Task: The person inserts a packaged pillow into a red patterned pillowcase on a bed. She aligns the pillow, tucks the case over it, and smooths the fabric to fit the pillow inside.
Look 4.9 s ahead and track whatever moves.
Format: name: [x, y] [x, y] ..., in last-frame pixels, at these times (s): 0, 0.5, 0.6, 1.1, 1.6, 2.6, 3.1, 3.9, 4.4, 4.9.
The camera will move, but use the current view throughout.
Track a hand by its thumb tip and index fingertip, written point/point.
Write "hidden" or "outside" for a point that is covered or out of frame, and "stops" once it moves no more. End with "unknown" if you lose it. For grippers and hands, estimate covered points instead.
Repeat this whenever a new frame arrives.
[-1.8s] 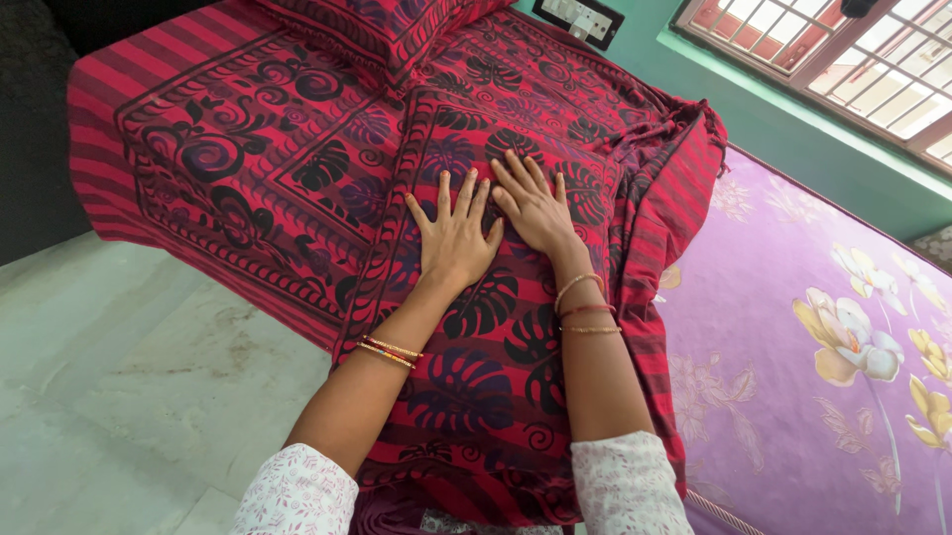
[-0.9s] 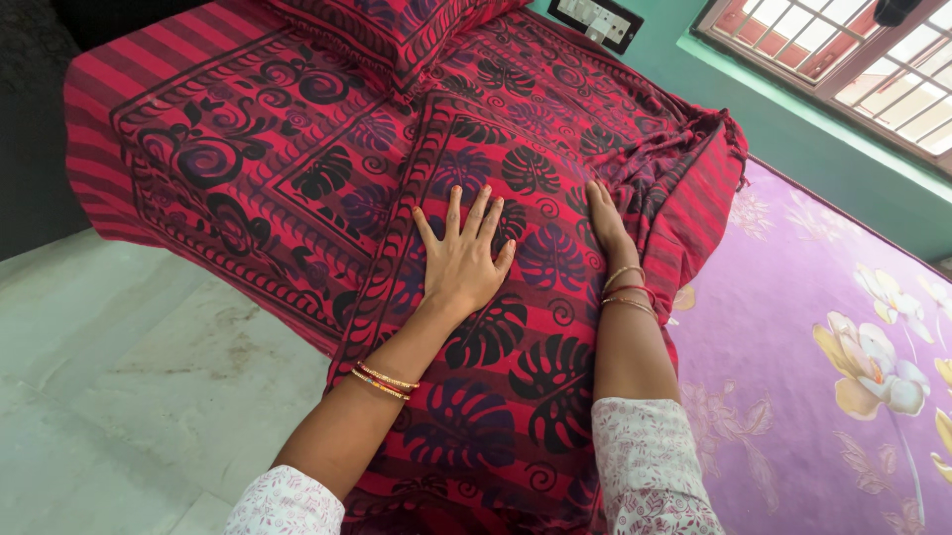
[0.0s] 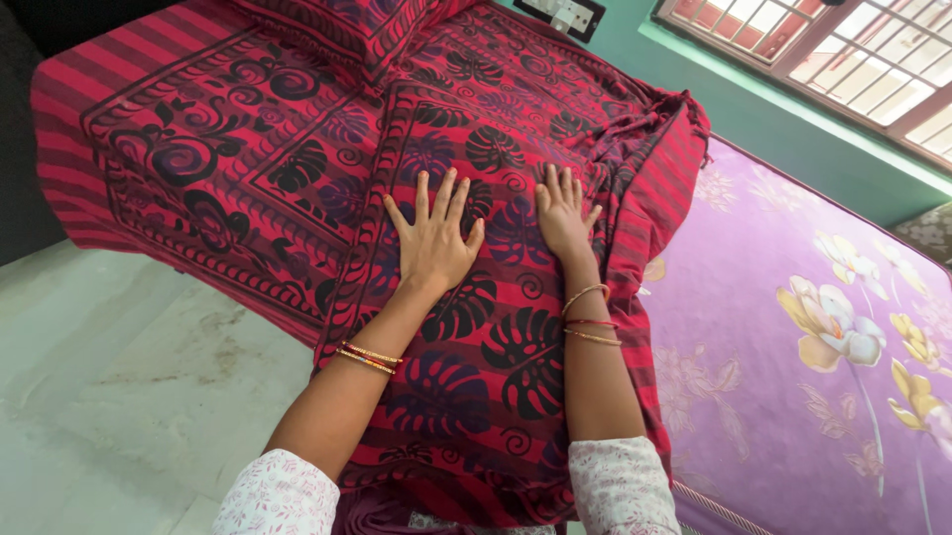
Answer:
left hand: [478, 223]/[462, 178] [479, 215]/[466, 177] [497, 217]/[488, 182] [539, 189]/[530, 156] [465, 147]/[430, 114] [473, 245]/[461, 188] [482, 331]/[482, 265] [496, 408]/[513, 359] [514, 296]/[514, 244] [485, 276]/[498, 229]
right hand: [540, 188]/[554, 167] [503, 199]/[513, 164] [512, 201]/[522, 166] [519, 211]/[532, 178] [514, 207]/[529, 178] [515, 207]/[530, 176] [515, 208]/[531, 177] [491, 229]/[496, 192] [496, 249]/[492, 211] [487, 293]/[485, 255]

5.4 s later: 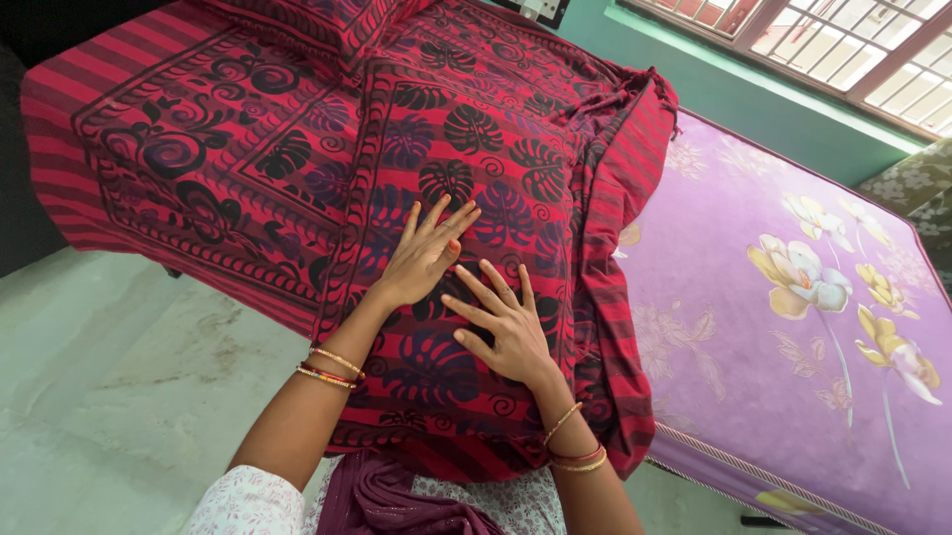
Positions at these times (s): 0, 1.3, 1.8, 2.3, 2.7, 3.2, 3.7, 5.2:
left hand: [462, 251]/[476, 209] [476, 261]/[479, 216] [476, 256]/[474, 211] [442, 328]/[424, 274] [393, 275]/[361, 233] [433, 187]/[417, 161] [428, 181]/[420, 177] [460, 277]/[454, 235]
right hand: [458, 326]/[452, 287] [487, 303]/[513, 262] [481, 255]/[483, 216] [479, 231]/[486, 193] stops

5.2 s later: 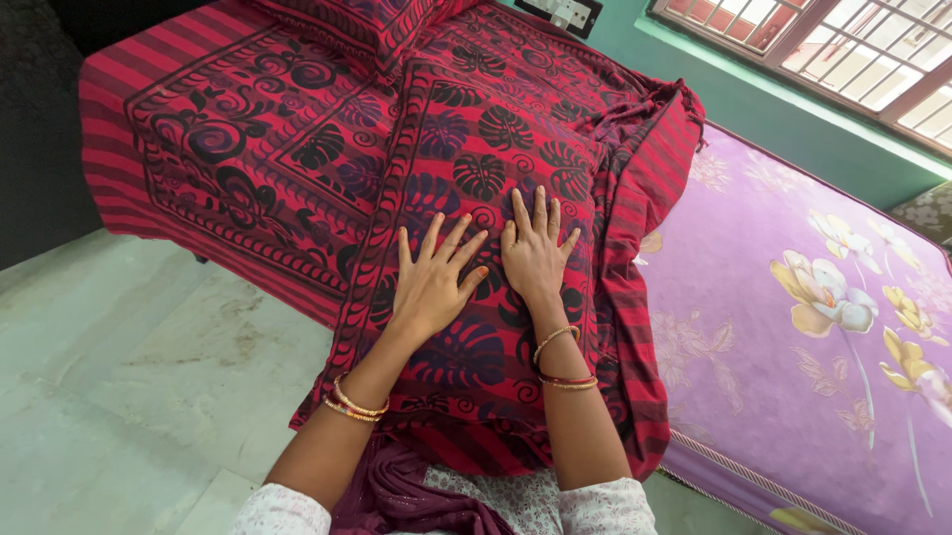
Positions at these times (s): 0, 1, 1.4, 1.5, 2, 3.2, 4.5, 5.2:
pillow in red leaf-patterned pillowcase: [473, 244] [473, 244] [473, 244] [473, 244] [483, 233] [504, 218] [502, 222] [605, 199]
left hand: [486, 270]/[482, 229] [465, 385]/[461, 324] [425, 403]/[428, 350] [419, 402]/[425, 351] [398, 393]/[412, 350] [456, 367]/[453, 316] [437, 324]/[388, 270] [544, 346]/[586, 353]
right hand: [508, 226]/[518, 190] [468, 350]/[497, 298] [490, 406]/[529, 348] [494, 409]/[535, 352] [522, 415]/[545, 363] [572, 363]/[602, 322] [600, 327]/[617, 303] [593, 328]/[568, 287]

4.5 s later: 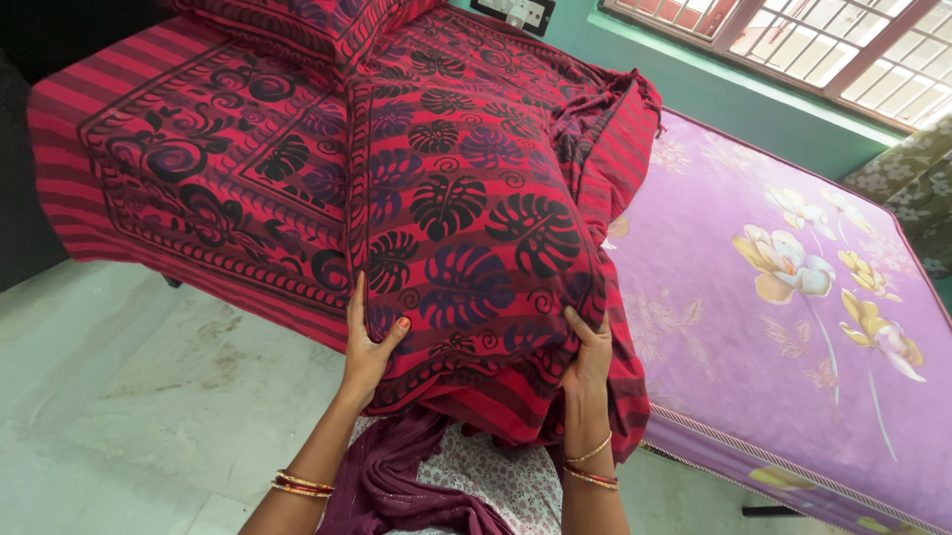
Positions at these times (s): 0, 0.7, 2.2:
pillow in red leaf-patterned pillowcase: [464, 215] [558, 184] [501, 228]
left hand: [410, 320]/[358, 272] [518, 334]/[558, 337] [465, 367]/[465, 310]
right hand: [568, 309]/[582, 284] [553, 302]/[525, 264] [588, 352]/[595, 337]

